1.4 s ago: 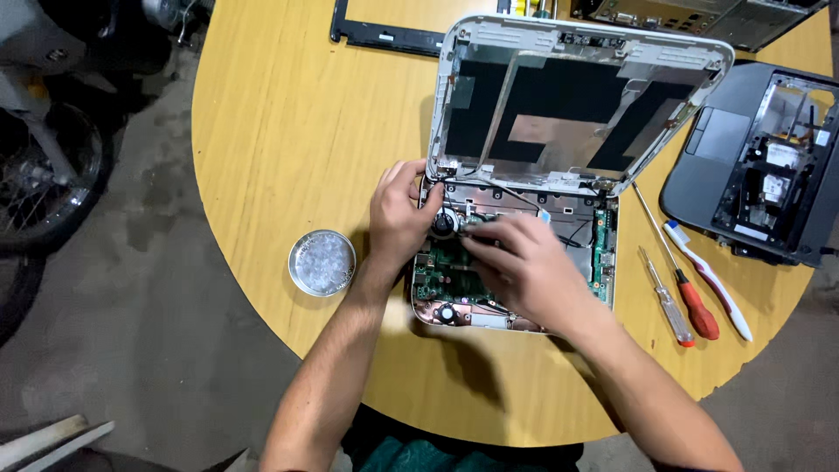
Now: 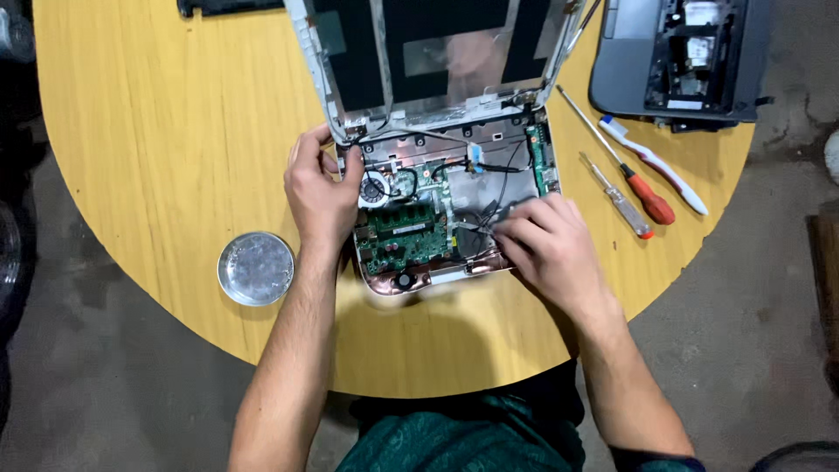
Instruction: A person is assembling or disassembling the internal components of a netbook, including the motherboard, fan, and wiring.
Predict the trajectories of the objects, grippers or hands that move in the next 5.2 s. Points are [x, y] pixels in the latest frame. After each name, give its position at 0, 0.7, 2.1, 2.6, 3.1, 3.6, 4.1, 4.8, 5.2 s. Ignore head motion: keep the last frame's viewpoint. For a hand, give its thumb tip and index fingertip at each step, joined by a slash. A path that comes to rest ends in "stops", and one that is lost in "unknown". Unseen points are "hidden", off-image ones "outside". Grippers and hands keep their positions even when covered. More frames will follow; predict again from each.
right hand: [501, 233]/[500, 234] [509, 190]/[491, 164] [475, 157]/[466, 153] [475, 149]/[472, 131] [495, 111]/[515, 79] [496, 137]/[518, 82] [526, 136]/[510, 116] stops

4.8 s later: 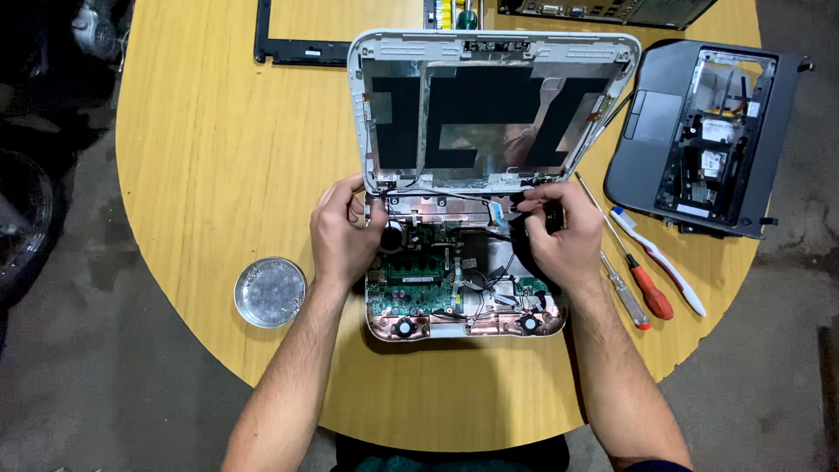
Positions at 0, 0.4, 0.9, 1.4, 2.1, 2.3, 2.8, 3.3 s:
white toothbrush with blue bristles: [659, 258] [659, 258] [659, 258] [659, 258] [671, 262] [665, 260] [655, 262] [641, 258]
left hand: [379, 207]/[368, 178] [377, 211]/[365, 180] [384, 226]/[365, 201] [499, 323]/[505, 324] [589, 440]/[590, 435] [577, 444]/[580, 442] [575, 428]/[579, 433] [578, 421]/[588, 430]
right hand: [539, 208]/[526, 198] [541, 208]/[528, 199] [610, 206]/[603, 198] [725, 300]/[723, 294] [697, 287]/[707, 297] [688, 290]/[697, 297] [649, 308]/[676, 295] [646, 306]/[659, 296]

